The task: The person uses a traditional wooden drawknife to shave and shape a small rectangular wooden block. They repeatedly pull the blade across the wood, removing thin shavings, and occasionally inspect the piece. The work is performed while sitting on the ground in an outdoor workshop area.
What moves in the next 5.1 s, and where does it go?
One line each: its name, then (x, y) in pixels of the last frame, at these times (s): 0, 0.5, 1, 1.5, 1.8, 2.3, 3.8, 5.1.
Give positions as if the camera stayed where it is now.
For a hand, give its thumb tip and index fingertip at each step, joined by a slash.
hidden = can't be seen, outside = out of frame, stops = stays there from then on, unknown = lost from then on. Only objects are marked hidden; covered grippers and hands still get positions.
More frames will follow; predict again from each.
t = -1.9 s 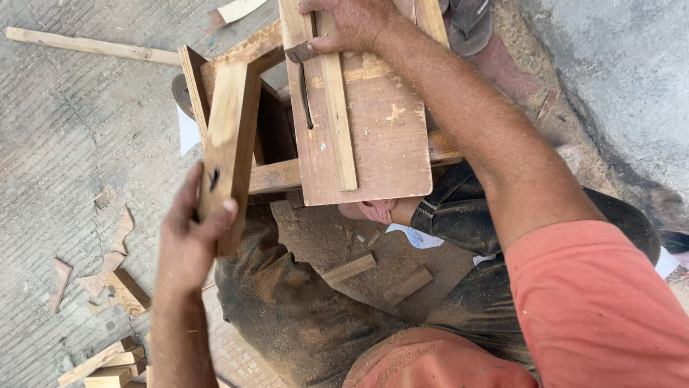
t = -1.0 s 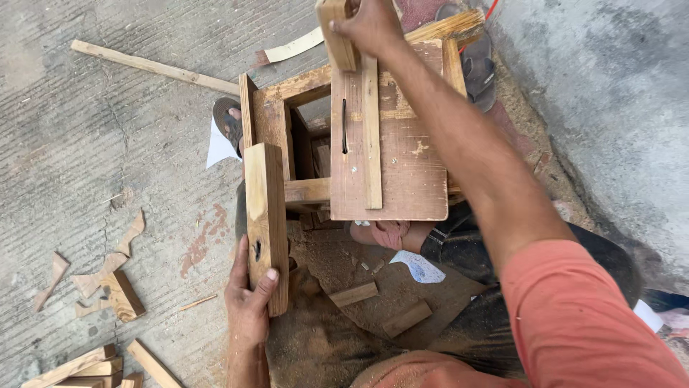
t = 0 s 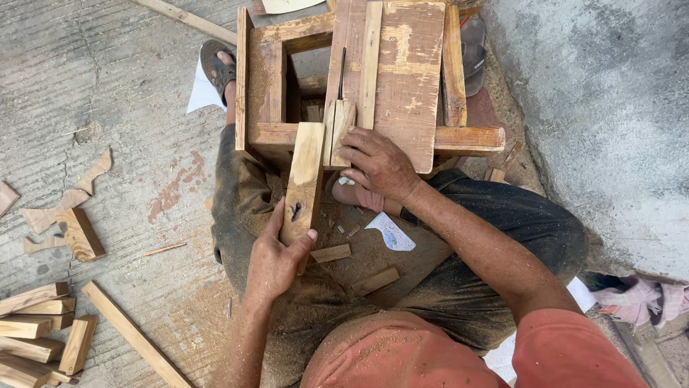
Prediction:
long wooden block with dark knot: (303, 192) (297, 192) (300, 218) (292, 214) (288, 213) (286, 213) (285, 205) (292, 189)
small pale rectangular wooden block: (339, 134) (342, 127) (344, 119) (340, 118) (338, 118) (336, 117) (334, 109) (338, 97)
left hand: (313, 236)/(280, 207) (302, 243)/(270, 209) (302, 269)/(273, 232) (293, 264)/(265, 225) (288, 263)/(262, 227) (287, 261)/(259, 223) (286, 250)/(258, 214) (296, 231)/(264, 197)
right hand: (348, 176)/(344, 153) (349, 167)/(347, 141) (353, 158)/(351, 135) (347, 158)/(346, 136) (345, 157)/(345, 135) (342, 159)/(342, 134) (339, 149)/(340, 126) (346, 135)/(347, 117)

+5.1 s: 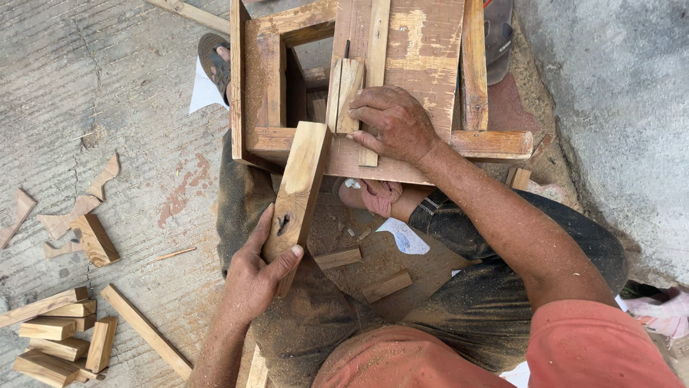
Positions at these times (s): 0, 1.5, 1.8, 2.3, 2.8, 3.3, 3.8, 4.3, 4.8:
long wooden block with dark knot: (297, 200) (301, 181) (301, 178) (299, 174) (300, 170) (303, 167) (317, 158) (323, 151) (323, 125)
small pale rectangular wooden block: (344, 96) (349, 78) (348, 75) (346, 71) (347, 66) (348, 61) (346, 57) (344, 53) (343, 37)
left hand: (301, 248)/(268, 208) (307, 226)/(272, 186) (306, 224)/(271, 184) (305, 219)/(270, 180) (305, 214)/(270, 175) (312, 212)/(276, 174) (326, 215)/(286, 169) (331, 211)/(290, 160) (329, 183)/(287, 127)
right hand: (354, 137)/(355, 118) (358, 119)/(359, 98) (357, 117)/(358, 96) (356, 111)/(357, 91) (356, 107)/(357, 88) (354, 102)/(356, 84) (355, 100)/(356, 79) (352, 95)/(353, 78) (349, 77)/(348, 65)

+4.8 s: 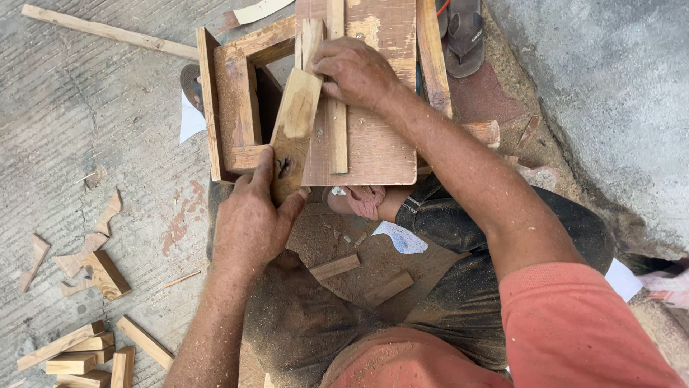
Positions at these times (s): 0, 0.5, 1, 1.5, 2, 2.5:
long wooden block with dark knot: (294, 138) (213, 163) (218, 244) (226, 237) (218, 246) (193, 301)
small pale rectangular wooden block: (309, 50) (311, 34) (320, 1) outside (286, 202) (261, 300)
left hand: (307, 193)/(260, 145) (233, 242)/(174, 205) (241, 289)/(200, 269) (252, 280)/(214, 259) (262, 313)/(241, 261) (250, 342)/(222, 307)
right hand: (321, 87)/(318, 75) (317, 71)/(318, 53) (314, 14)/(337, 2) outside (290, 208)/(278, 156) (267, 320)/(253, 262)

